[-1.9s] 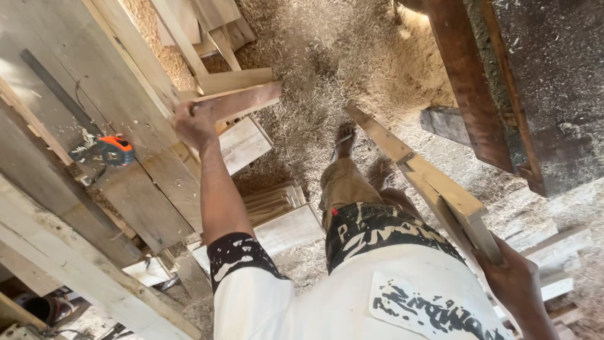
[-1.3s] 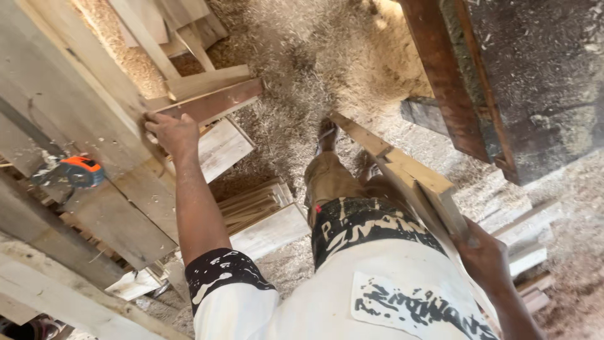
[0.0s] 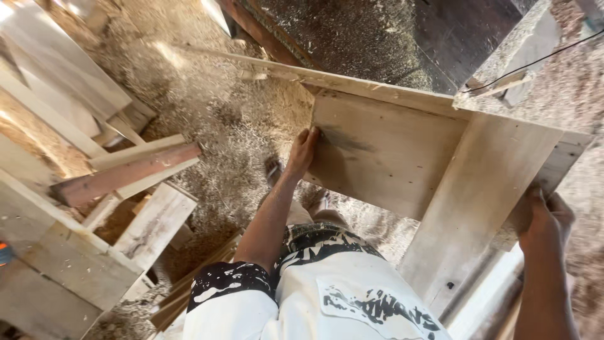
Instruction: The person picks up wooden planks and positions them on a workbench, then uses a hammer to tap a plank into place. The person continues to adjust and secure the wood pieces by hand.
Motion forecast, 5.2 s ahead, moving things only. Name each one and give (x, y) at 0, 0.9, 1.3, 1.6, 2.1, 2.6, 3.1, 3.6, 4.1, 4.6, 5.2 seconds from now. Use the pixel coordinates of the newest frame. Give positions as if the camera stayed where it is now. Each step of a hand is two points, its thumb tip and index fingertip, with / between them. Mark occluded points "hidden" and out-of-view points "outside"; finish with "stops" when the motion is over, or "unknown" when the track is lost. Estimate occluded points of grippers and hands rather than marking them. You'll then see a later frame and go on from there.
pale wooden panel jig with attached strips: (415, 156) (377, 167) (356, 183) (352, 177) (346, 189) (370, 216) (384, 228) (360, 207) (401, 213) (398, 222) (398, 246)
left hand: (316, 125)/(323, 133) (290, 151)/(282, 150) (269, 185)/(263, 182) (255, 189)/(256, 180) (228, 197)/(248, 178) (274, 185)/(291, 177) (319, 175)/(336, 177) (323, 183)/(326, 190) (330, 165)/(320, 143) (449, 144)/(456, 112) outside
right hand: (537, 187)/(532, 184) (483, 168)/(474, 182) (465, 169)/(453, 173) (472, 178)/(462, 177) (487, 199)/(474, 187) (564, 252)/(556, 235) (528, 282)/(544, 260) (442, 269)/(435, 248) (430, 252)/(426, 240) (423, 255)/(419, 242) (419, 289)/(416, 257)

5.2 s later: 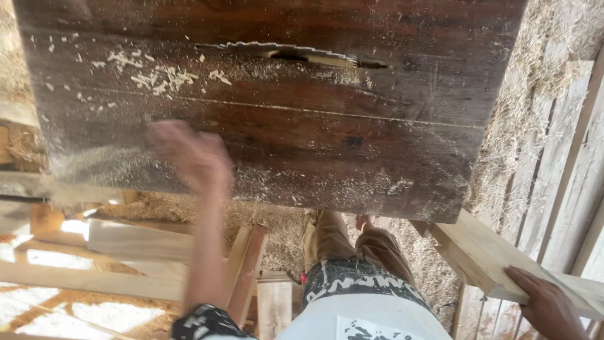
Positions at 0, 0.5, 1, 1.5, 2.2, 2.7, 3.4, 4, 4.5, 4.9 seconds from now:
pale wooden panel jig with attached strips: (477, 255) (477, 259) (475, 267) (461, 253) (443, 249) (435, 233) (326, 227) (207, 246) (147, 267) (114, 295)
left hand: (203, 127)/(155, 120) (291, 105)/(274, 67) (217, 130)/(178, 107) (422, 203)/(419, 167) (193, 243)/(188, 245) (332, 266)/(328, 261) (353, 286)/(340, 259) (300, 275)/(263, 254) (232, 266)/(217, 255) (121, 302)/(109, 296)
right hand: (523, 300)/(503, 264) (512, 288)/(492, 251) (518, 315)/(496, 276) (494, 297)/(477, 268) (484, 291)/(470, 269) (483, 268)/(475, 242) (354, 234)/(350, 216) (203, 253)/(198, 243) (86, 286)/(88, 262) (183, 290)/(190, 260)

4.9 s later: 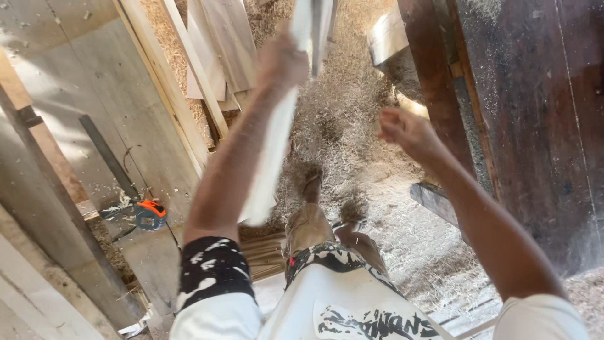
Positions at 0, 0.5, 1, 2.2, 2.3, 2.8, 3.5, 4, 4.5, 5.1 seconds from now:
pale wooden panel jig with attached strips: (304, 42) (234, 30) (230, 30) (276, 20) (257, 3) outside outside outside outside outside
left hand: (300, 55)/(292, 35) (215, 59)/(193, 50) (238, 86)/(219, 79) (277, 130)/(269, 122) (261, 126)/(256, 122) (190, 104)/(176, 100) (159, 102)/(147, 94) (122, 29)/(108, 18) (116, 75)/(81, 69) (269, 112)/(249, 136)
right hand: (384, 123)/(385, 113) (408, 194)/(412, 187) (337, 166)/(333, 163) outside outside outside outside outside outside outside

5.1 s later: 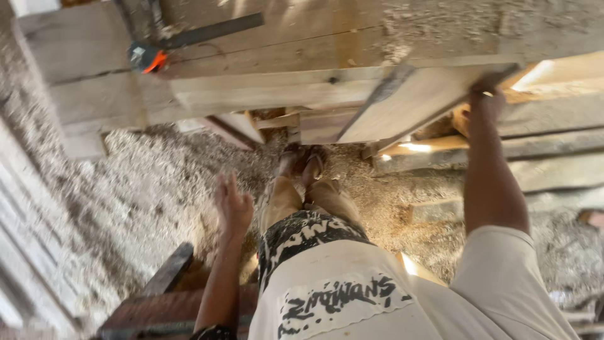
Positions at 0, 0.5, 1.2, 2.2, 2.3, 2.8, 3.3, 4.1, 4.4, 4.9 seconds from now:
pale wooden panel jig with attached strips: (406, 99) (367, 99) stops
reddish-brown wooden plank: (231, 132) (231, 132) (217, 137) (135, 271) (134, 304) (221, 281) (197, 312) (168, 316) (175, 311) (181, 335)
left hand: (247, 190)/(229, 167) (212, 151)/(199, 131) (196, 86)/(189, 79) (129, 330)/(110, 333) outside outside (325, 331)/(331, 330) outside outside (234, 330)/outside
right hand: (485, 76)/(487, 71) (394, 208)/(394, 206) (373, 234)/(380, 227) (286, 172)/(289, 169) (257, 171)/(263, 165) (138, 247)/(155, 254) (123, 324)/(150, 309) (140, 333)/(157, 326) (139, 326)/(155, 317) outside/(115, 339)

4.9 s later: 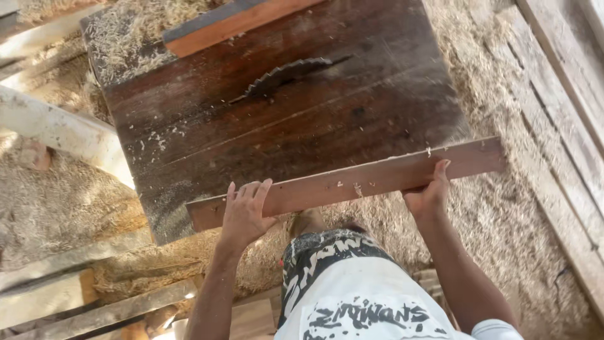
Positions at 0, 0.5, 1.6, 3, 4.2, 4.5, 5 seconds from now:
reddish-brown wooden plank: (344, 185) (302, 122) (313, 127) (303, 116) (304, 118) (299, 123) (296, 121)
circular saw blade: (286, 76) (286, 76) (286, 76) (267, 86) (292, 96) (271, 84) (272, 84)
left hand: (279, 224)/(268, 182) (257, 159)/(244, 127) (270, 155)/(261, 163) (297, 118)/(299, 126) (298, 118)/(300, 130) (296, 126)/(295, 134) (294, 122)/(296, 131)
right hand: (449, 160)/(428, 155) (374, 85)/(366, 92) (381, 101)/(371, 111) (287, 96)/(282, 87) (338, 89)/(335, 79) (286, 108)/(283, 93) (291, 100)/(288, 97)

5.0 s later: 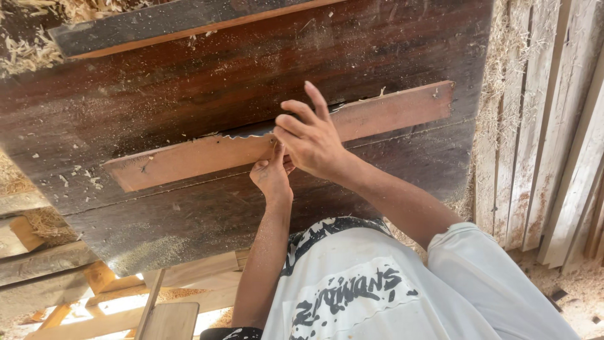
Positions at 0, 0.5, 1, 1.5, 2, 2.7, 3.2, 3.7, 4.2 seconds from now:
reddish-brown wooden plank: (281, 139) (290, 135) (295, 132) (293, 127) (285, 120) (287, 121) (287, 125) (291, 118) (285, 117)
circular saw blade: (260, 129) (278, 122) (264, 124) (261, 123) (282, 116) stops
left hand: (279, 142)/(280, 150) (280, 139)/(281, 151) (281, 137)/(282, 143) (280, 131)/(282, 138) (274, 121)/(271, 135) (270, 128)/(272, 139) (272, 131)/(274, 143) (269, 124)/(269, 135) (265, 120)/(265, 130)
right hand: (281, 137)/(278, 134) (338, 109)/(335, 109) (295, 127)/(297, 127) (314, 113)/(315, 111) (368, 123)/(375, 80) (368, 122)/(370, 79) (371, 125)/(374, 83) (366, 121)/(368, 77) (363, 117)/(362, 73)

